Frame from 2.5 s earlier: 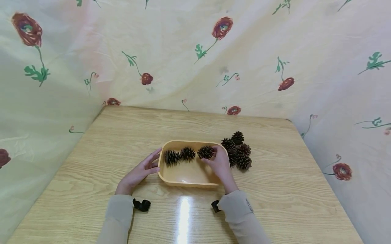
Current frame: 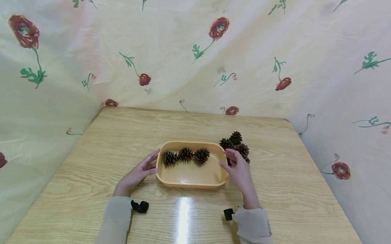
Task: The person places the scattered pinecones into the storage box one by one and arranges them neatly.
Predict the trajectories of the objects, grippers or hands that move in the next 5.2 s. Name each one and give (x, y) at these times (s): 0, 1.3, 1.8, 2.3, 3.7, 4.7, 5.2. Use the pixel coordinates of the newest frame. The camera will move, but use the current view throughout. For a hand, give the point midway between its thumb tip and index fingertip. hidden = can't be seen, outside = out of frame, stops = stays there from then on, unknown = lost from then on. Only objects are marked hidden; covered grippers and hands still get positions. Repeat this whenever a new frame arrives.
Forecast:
brown pinecone: (247, 161) (242, 164) (242, 164) (246, 164) (243, 158) (222, 157) (217, 157)
right hand: (230, 156) (251, 165) (251, 166) (256, 166) (252, 161) (231, 159) (226, 159)

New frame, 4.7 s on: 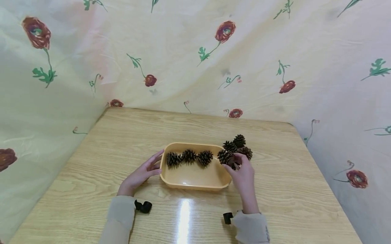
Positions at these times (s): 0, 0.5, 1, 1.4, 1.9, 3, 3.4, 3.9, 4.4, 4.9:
brown pinecone: (226, 158) (221, 158) (219, 158) (219, 157) (219, 157) (218, 176) stops
right hand: (235, 160) (231, 160) (228, 160) (228, 158) (227, 157) (228, 158) (234, 159) (244, 158) (245, 161) (244, 162)

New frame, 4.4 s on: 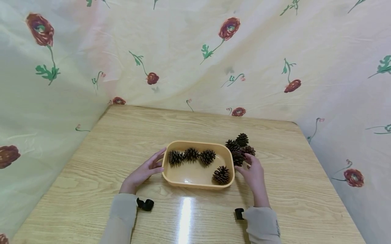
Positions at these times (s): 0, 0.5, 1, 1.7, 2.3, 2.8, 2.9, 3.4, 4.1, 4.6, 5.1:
dark brown pinecone: (238, 159) (238, 159) (237, 159) (242, 156) (243, 155) (234, 159) (232, 161) (223, 164) (211, 167) (213, 161) (211, 162)
right hand: (248, 160) (247, 162) (245, 162) (252, 158) (253, 157) (245, 163) (242, 164) (233, 168) (220, 170) (223, 164) (221, 165)

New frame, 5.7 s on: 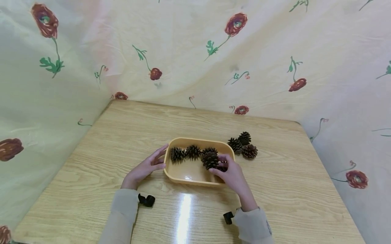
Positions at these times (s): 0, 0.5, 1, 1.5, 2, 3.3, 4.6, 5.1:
dark brown pinecone: (210, 160) (210, 156) (208, 159) (203, 160) (198, 161) (183, 166) (177, 168) (176, 169)
right hand: (220, 163) (220, 160) (217, 161) (212, 161) (207, 163) (191, 168) (186, 169) (186, 170)

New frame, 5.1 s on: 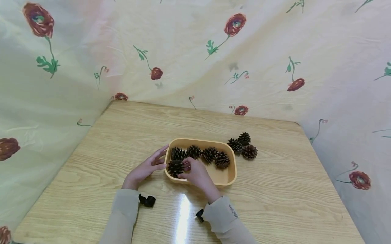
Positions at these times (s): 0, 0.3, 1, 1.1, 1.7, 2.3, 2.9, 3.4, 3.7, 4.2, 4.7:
right hand: (186, 170) (187, 168) (210, 163) (214, 162) (231, 159) (245, 155) (260, 154) (263, 151) (262, 151) (260, 150) (259, 152)

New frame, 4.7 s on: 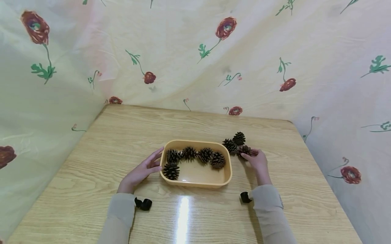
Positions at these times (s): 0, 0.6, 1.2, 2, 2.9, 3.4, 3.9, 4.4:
reddish-brown pinecone: (244, 152) (247, 155) (247, 156) (237, 160) (213, 162) (197, 167) (189, 170) (187, 173)
right hand: (254, 152) (257, 154) (257, 155) (246, 159) (222, 162) (205, 166) (196, 169) (193, 172)

